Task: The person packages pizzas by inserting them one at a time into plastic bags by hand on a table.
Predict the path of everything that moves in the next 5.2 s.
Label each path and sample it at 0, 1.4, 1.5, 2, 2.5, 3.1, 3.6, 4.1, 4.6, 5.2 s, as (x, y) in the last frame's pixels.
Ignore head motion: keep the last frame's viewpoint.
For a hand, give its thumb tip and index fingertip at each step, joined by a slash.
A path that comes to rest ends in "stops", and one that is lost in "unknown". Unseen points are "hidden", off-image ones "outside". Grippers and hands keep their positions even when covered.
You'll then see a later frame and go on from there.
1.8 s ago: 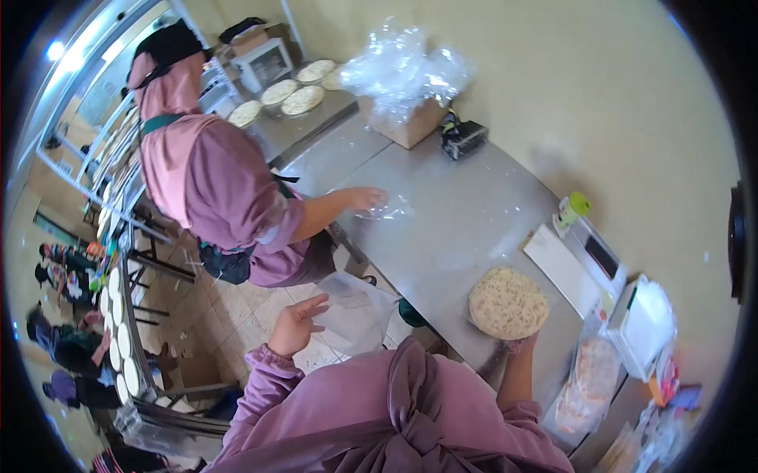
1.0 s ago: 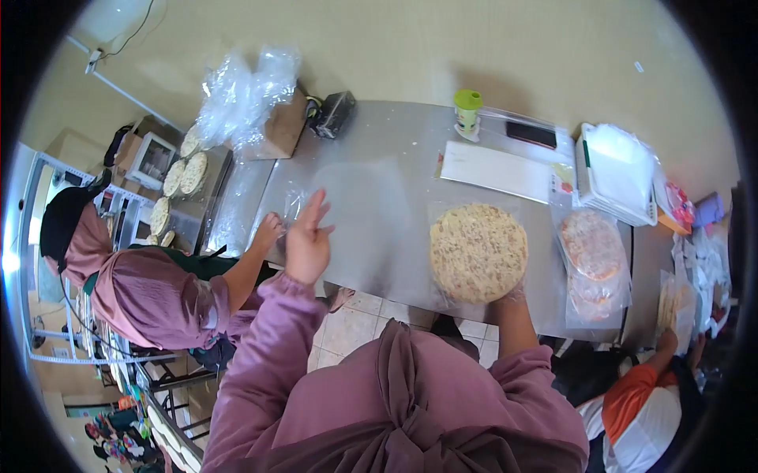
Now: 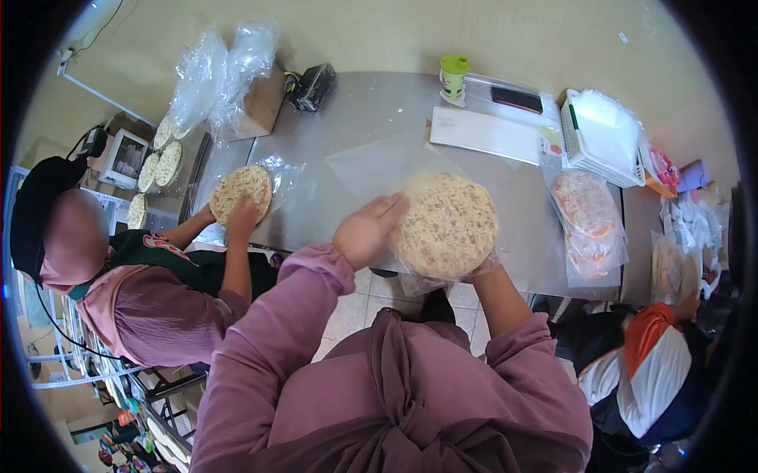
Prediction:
film-wrapped cheese pizza: hidden (418, 214) (414, 221) (389, 238) (523, 212) stops
clear plastic bag: (397, 189) (408, 212) (408, 219) (388, 236) (523, 214) stops
clear plastic bag: hidden hidden hidden hidden hidden hidden (608, 130) (591, 120) (448, 195) (411, 215)
left hand: (383, 225)/(403, 204) (421, 259)/(415, 260) (416, 268)/(411, 267) (433, 291)/(431, 287) (457, 289)/(455, 286) (436, 264)/(434, 260) (361, 194)/(368, 189) (423, 253)/(423, 247) (389, 230)/(408, 214) (347, 208)/(349, 207)

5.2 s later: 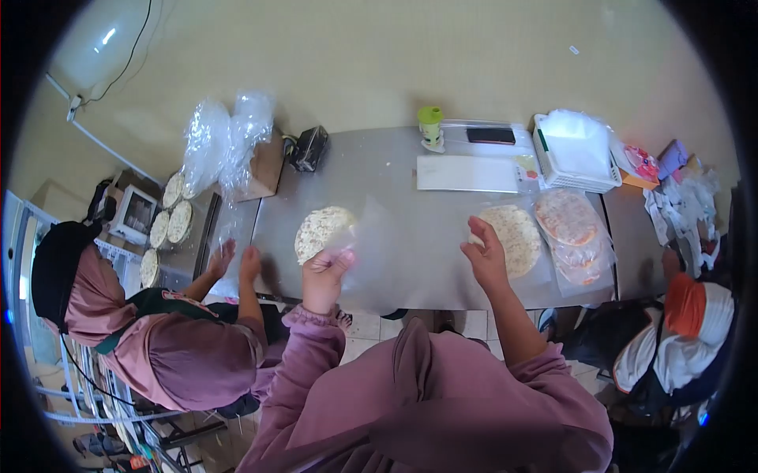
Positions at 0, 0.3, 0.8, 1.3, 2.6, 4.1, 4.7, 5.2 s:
film-wrapped cheese pizza: (327, 236) (327, 236) (327, 236) (327, 236) (327, 239) (428, 266) (432, 245) (419, 249)
clear plastic bag: (403, 254) (377, 259) (364, 298) (344, 330) (306, 365) (396, 211) (403, 227) (410, 247)
left hand: (348, 254)/(350, 253) (369, 284)/(365, 280) (359, 329)/(348, 322) (324, 346)/(323, 335) (289, 400)/(273, 373) (380, 223)/(389, 200) (379, 248)/(378, 247) (413, 283)/(409, 284)
right hand: (466, 245)/(469, 222) (406, 266)/(393, 252) (403, 291)/(399, 291) (382, 313)/(358, 314) (336, 237)/(330, 230) (469, 226)/(441, 222) (458, 217)/(434, 210) (452, 222)/(428, 216)

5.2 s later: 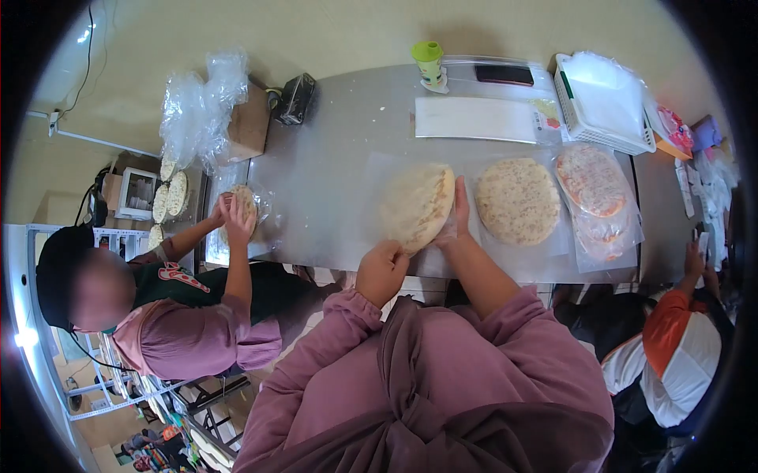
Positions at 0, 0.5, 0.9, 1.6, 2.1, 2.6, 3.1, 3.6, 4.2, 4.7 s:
film-wrapped cheese pizza: (417, 208) (396, 233) (494, 192) (523, 198) stops
clear plastic bag: (405, 208) (392, 234) (492, 198) (521, 200) stops
clear plastic bag: hidden hidden hidden hidden (617, 92) (618, 88) (408, 231) (384, 242) (333, 321) (328, 326)
left hand: (404, 256)/(399, 256) (422, 287)/(416, 285) (459, 277)/(455, 273) (504, 248)/(506, 206) (489, 234)/(488, 197) (457, 235)/(452, 207) (393, 217)/(393, 189) (326, 268)/(328, 268) (336, 341)/(329, 335) (314, 346)/(315, 333)
right hand: (452, 180)/(424, 173) (423, 229)/(409, 219) (513, 236)/(504, 204) (568, 239)/(562, 248) (606, 113)/(607, 109) (598, 109)/(595, 110) (486, 246)/(489, 246) (473, 192)/(471, 177) (345, 300)/(341, 294) (354, 313)/(335, 295)

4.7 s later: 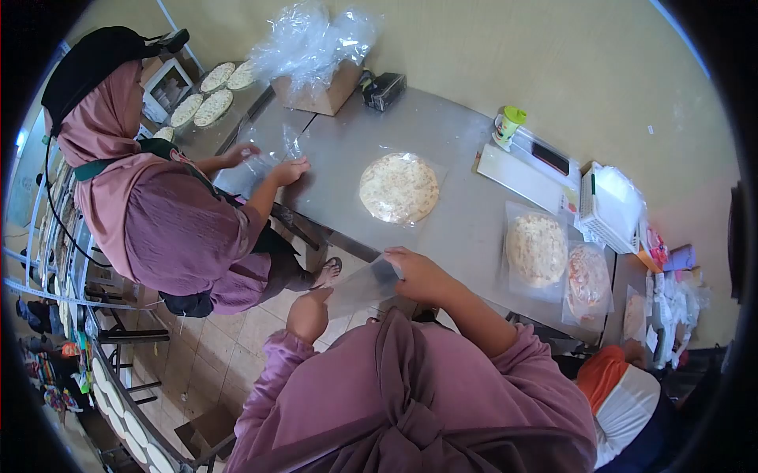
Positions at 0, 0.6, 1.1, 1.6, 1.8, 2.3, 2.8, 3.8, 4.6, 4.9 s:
film-wrapped cheese pizza: (399, 188) (397, 188) (399, 187) (500, 203) (529, 236) (465, 280) (458, 255) (441, 237) (527, 235) (543, 248)
clear plastic bag: (359, 287) (356, 288) (358, 286) (353, 222) (404, 185) (459, 215) (432, 203) (436, 229) (527, 235) (542, 250)
left hand: (328, 306)/(332, 293) (327, 316)/(326, 285) (321, 321)/(321, 278) (315, 235)/(312, 187) (367, 196)/(372, 151) (426, 207)/(447, 180) (417, 231)/(441, 214) (424, 268)/(417, 269) (493, 289)/(490, 285) (517, 277)/(514, 274)
right hand: (400, 280)/(386, 258) (426, 195)/(426, 197) (419, 185)/(410, 182) (539, 200)/(515, 186) (545, 222)/(522, 205) (515, 266)/(494, 246) (497, 244)/(475, 224) (481, 227)/(460, 217) (535, 261)/(528, 247) (550, 274)/(545, 264)

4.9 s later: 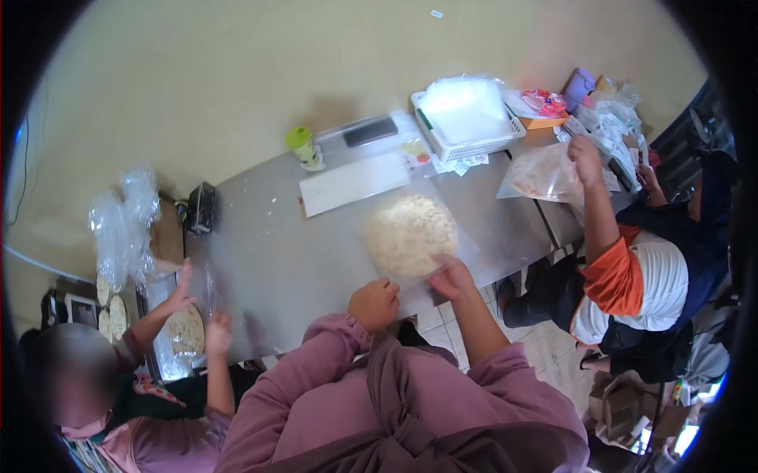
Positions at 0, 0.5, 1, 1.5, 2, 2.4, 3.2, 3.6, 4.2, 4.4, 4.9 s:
clear plastic bag: hidden hidden (470, 125) (304, 265) (273, 358) (263, 409) (268, 409) (276, 400) (282, 409) (292, 411) (293, 401)
left hand: (396, 295)/(393, 294) (402, 302)/(394, 301) (343, 316)/(341, 316) (306, 325)/(280, 304) (259, 395)/(268, 388) (261, 414)/(255, 417) (282, 407)/(271, 404) (288, 401)/(269, 395) (282, 408)/(263, 403) (279, 411)/(273, 406) (294, 415)/(293, 402)
right hand: (436, 254)/(426, 246) (468, 145)/(469, 140) (497, 153)/(498, 153) (328, 238)/(332, 239) (291, 308)/(293, 304) (262, 423)/(247, 418) (265, 414)/(260, 413) (271, 397)/(267, 403) (286, 394)/(283, 395) (284, 398)/(281, 398) (281, 389)/(279, 389)

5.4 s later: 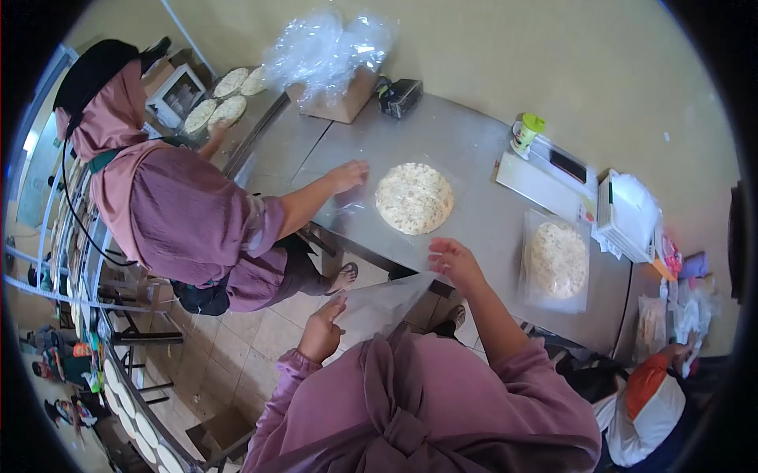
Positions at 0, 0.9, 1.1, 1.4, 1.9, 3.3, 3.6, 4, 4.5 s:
film-wrapped cheese pizza: (415, 199) (412, 191) (417, 188) (481, 181) hidden (486, 236) (474, 240) (453, 242) (560, 229)
clear plastic bag: (379, 305) (346, 285) (354, 284) (380, 255) (456, 171) (470, 217) (464, 231) (453, 241) (550, 229)
left hand: (336, 329)/(345, 303) (292, 331)/(286, 285) (302, 324)/(295, 273) (319, 283)/(313, 225) (415, 177)/(426, 139) (446, 250)/(440, 247) (451, 270)/(441, 271) (464, 293)/(459, 291) (532, 305)/(532, 301)
right hand: (440, 258)/(434, 247) (426, 192)/(421, 187) (434, 192)/(429, 185) (504, 190)/(491, 176) unknown

